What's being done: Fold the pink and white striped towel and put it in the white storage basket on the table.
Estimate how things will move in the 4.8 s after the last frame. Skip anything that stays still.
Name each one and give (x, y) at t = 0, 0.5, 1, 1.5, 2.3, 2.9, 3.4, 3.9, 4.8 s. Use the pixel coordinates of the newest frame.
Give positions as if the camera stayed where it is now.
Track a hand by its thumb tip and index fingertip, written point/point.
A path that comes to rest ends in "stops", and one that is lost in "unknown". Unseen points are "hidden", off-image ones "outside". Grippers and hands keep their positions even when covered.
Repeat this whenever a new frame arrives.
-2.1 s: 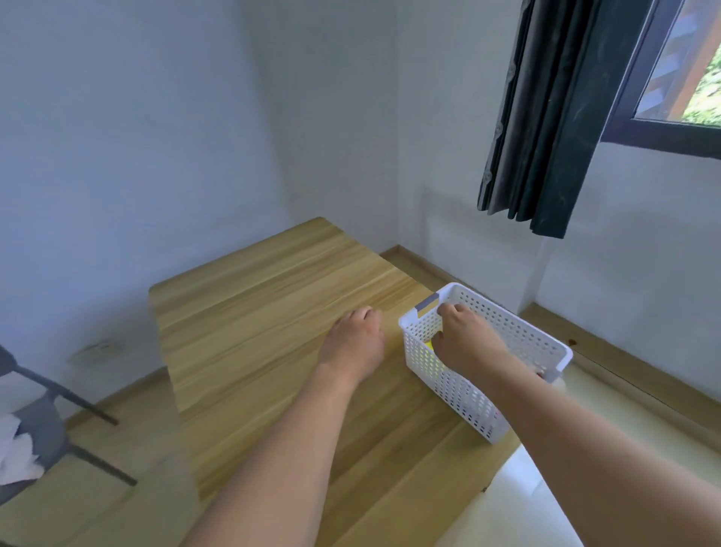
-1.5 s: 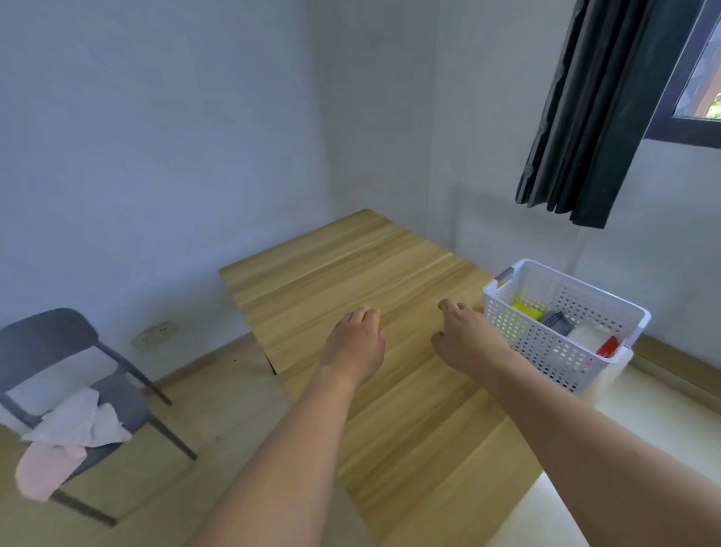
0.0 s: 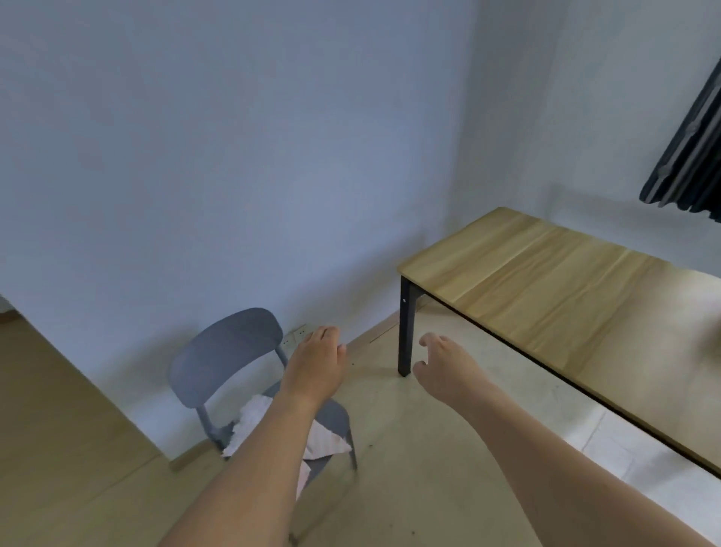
pink and white striped towel: (315, 438) (315, 438) (315, 438) (283, 445) (292, 409) (245, 422) (267, 445) (261, 403) (296, 445)
left hand: (337, 343)/(336, 334) (222, 344)/(232, 337) (224, 402)/(228, 403) (247, 417)/(239, 410) (244, 420)/(246, 416) (160, 405)/(150, 416) (201, 395)/(197, 408) (182, 415)/(187, 414) (248, 423)/(241, 431)
right hand: (420, 358)/(421, 337) (283, 336)/(291, 323) (264, 377)/(266, 371) (253, 397)/(256, 393) (263, 377)/(259, 386) (229, 436)/(247, 421) (288, 422)/(283, 422) (282, 434)/(283, 422) (328, 445)/(321, 449)

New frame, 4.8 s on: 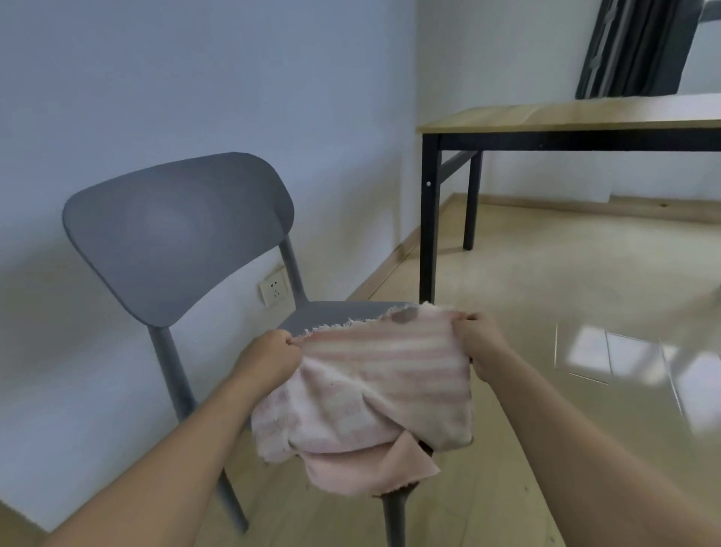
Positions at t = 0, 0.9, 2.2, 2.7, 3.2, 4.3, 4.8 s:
pink and white striped towel: (372, 383) (380, 382) (401, 389) (411, 386) (415, 391) (357, 359) (377, 385)
left hand: (291, 341)/(283, 356) (301, 351)/(293, 365) (437, 316)/(434, 318) (448, 309)/(450, 315) (452, 317)/(457, 321) (370, 412)/(377, 399) (267, 394)/(266, 396)
right hand: (459, 327)/(452, 333) (443, 323)/(441, 329) (464, 405)/(462, 404) (452, 393)/(462, 388) (466, 385)/(468, 389) (472, 344)/(465, 341) (488, 408)/(475, 406)

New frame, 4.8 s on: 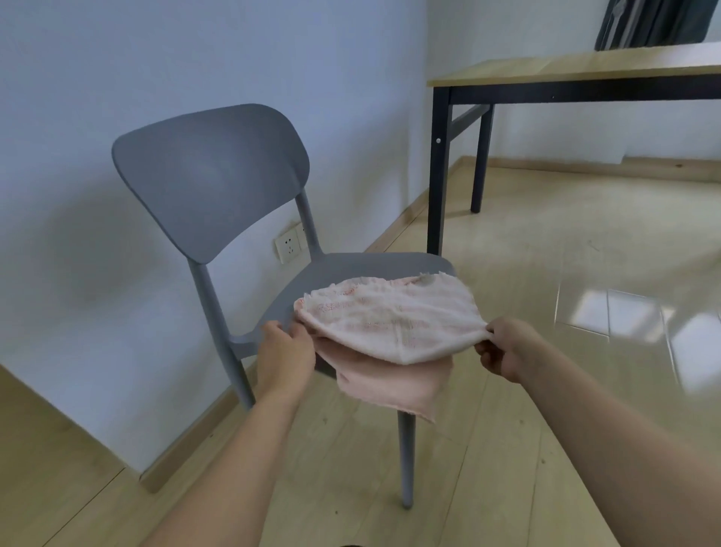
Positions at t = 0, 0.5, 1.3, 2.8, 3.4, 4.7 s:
pink and white striped towel: (392, 316) (445, 322) (451, 314) (406, 315) (422, 210) (389, 264)
left hand: (293, 324)/(292, 328) (433, 272)/(435, 256) (438, 271)/(437, 276) (371, 288)/(389, 286) (387, 168)/(373, 203) (336, 201)/(289, 236)
right hand: (492, 338)/(480, 336) (491, 333)/(481, 337) (494, 299)/(483, 302) (387, 258)/(397, 263) (432, 74)/(430, 68) (489, 169)/(443, 161)

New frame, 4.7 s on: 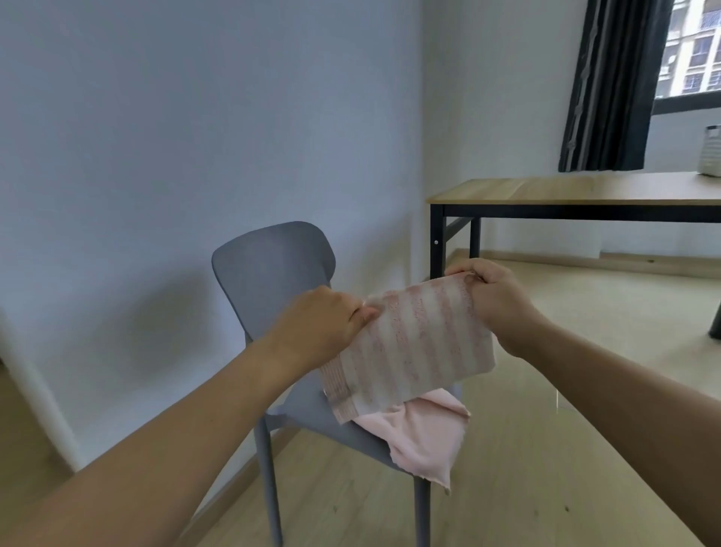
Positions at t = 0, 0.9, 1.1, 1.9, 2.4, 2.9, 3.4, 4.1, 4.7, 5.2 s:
pink and white striped towel: (411, 344) (392, 376) (382, 384) (379, 378) (373, 372) (390, 370) (395, 375) (378, 356) (394, 369) (404, 360)
left hand: (379, 303)/(346, 324) (337, 332)/(322, 357) (336, 347)/(334, 355) (330, 365)/(341, 359) (330, 376)/(339, 367) (368, 343)/(366, 355) (365, 356)/(357, 359) (344, 319)/(342, 329) (374, 338)/(374, 355) (360, 317)/(357, 326)
right hand: (474, 282)/(443, 277) (420, 307)/(414, 319) (401, 324)/(397, 327) (343, 443)/(365, 418) (380, 378)/(386, 400) (423, 358)/(417, 367) (422, 356)/(419, 367) (400, 342)/(397, 347) (428, 319)/(428, 319) (446, 317)/(437, 336)

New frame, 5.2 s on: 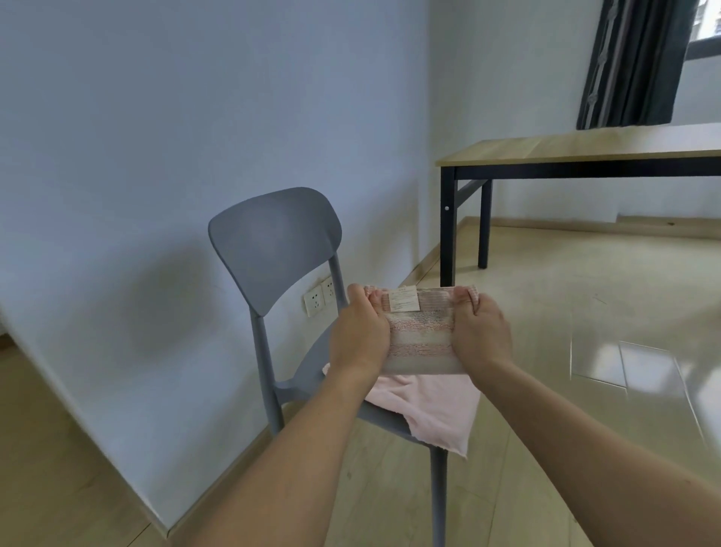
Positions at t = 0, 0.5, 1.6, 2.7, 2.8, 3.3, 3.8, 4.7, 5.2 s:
pink and white striped towel: (420, 332) (444, 305) outside outside outside outside outside outside outside
left hand: (372, 286)/(368, 296) (409, 273)/(413, 287) outside outside outside outside outside outside outside
right hand: (466, 284)/(456, 305) (481, 266)/(471, 284) outside outside outside outside outside outside outside

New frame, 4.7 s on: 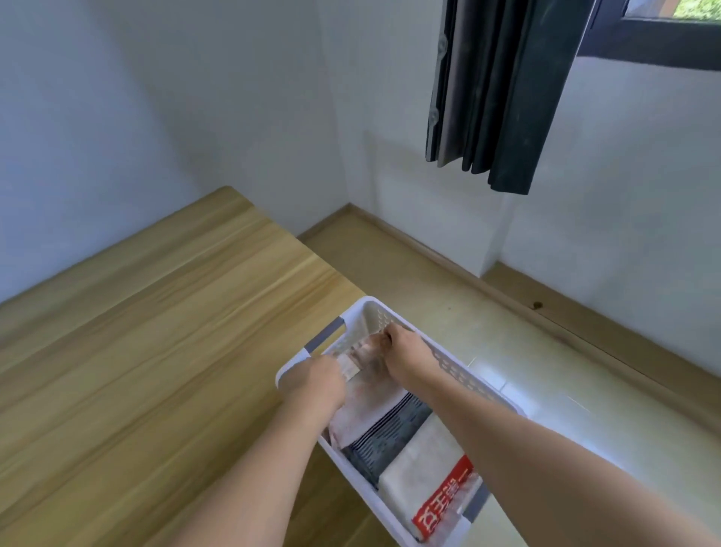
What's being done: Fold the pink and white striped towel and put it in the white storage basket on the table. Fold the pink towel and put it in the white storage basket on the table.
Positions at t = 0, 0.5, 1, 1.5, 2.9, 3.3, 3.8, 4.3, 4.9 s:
left hand: (321, 380)/(330, 389) (342, 411)/(334, 385) (339, 411)/(332, 382) (339, 385)/(334, 370) outside outside outside outside outside
right hand: (392, 340)/(386, 346) (372, 350)/(368, 350) (383, 357)/(377, 351) (396, 365)/(393, 367) unknown

